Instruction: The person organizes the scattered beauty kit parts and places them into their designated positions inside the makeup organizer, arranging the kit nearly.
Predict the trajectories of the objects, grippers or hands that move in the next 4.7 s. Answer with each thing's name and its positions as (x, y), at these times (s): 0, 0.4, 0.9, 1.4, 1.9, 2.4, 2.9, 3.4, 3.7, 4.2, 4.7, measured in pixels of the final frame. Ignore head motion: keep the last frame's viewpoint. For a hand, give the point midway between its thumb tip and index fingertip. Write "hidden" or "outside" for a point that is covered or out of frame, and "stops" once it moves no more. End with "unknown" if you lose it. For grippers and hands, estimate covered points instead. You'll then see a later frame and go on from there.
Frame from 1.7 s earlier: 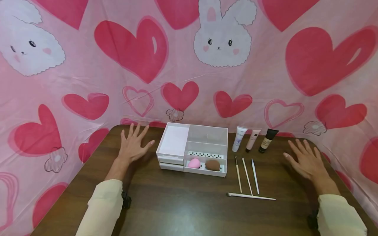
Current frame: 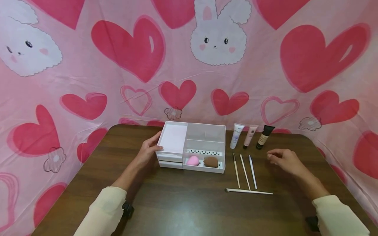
white-lavender makeup brush: (253, 172) (253, 172) (253, 172) (253, 172) (253, 172) (254, 170) (255, 170) (250, 164) (245, 160) (238, 152) (231, 144)
right hand: (269, 157) (261, 170) (256, 178) (256, 178) (255, 178) (256, 176) (256, 175) (251, 168) (246, 164) (239, 156) (231, 148)

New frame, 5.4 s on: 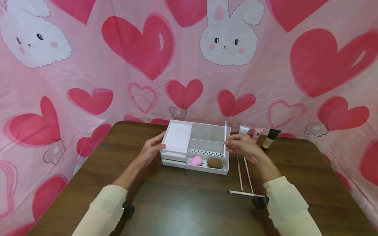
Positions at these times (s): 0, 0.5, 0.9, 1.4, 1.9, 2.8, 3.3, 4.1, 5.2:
white-lavender makeup brush: (225, 139) (213, 136) (204, 135) (192, 134) (187, 132) (177, 133) (176, 136) (171, 137) (171, 137)
right hand: (226, 143) (212, 141) (203, 138) (192, 137) (185, 133) (174, 136) (175, 140) (176, 134) (207, 136)

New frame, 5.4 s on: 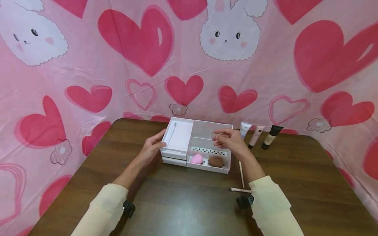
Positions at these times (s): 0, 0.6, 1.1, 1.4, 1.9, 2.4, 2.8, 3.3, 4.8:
right hand: (215, 135) (239, 140) (250, 152) (254, 161) (253, 171) (251, 175) (251, 174) (251, 173) (248, 165)

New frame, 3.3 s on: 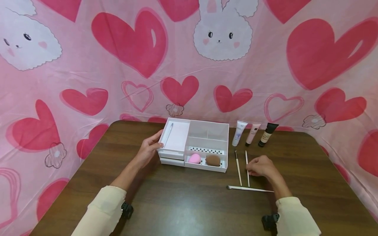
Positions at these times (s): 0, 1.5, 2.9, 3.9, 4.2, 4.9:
thin cream makeup brush with pale tip: (247, 168) (243, 162) (233, 149) (222, 144) (218, 142) (206, 139)
right hand: (248, 170) (245, 163) (233, 150) (223, 143) (219, 142) (207, 138)

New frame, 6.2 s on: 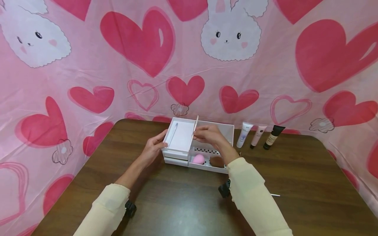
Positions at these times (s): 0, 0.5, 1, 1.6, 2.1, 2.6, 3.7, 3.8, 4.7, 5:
thin cream makeup brush with pale tip: (193, 134) (187, 133) (184, 132) (181, 133) stops
right hand: (193, 132) (186, 131) (183, 133) (180, 134) (180, 135) (180, 136) (184, 136) (185, 137) (205, 142) (221, 140)

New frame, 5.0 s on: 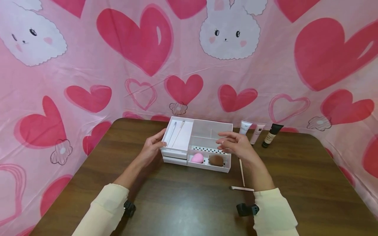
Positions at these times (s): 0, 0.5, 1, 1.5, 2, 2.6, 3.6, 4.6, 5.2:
beige makeup brush with dark bristles: (242, 169) (242, 169) (242, 169) (242, 169) (243, 171) (245, 172) (243, 168) (239, 162) (239, 158)
right hand: (220, 139) (232, 151) (243, 159) (243, 168) (244, 171) (244, 172) (244, 171) (240, 163) (239, 159)

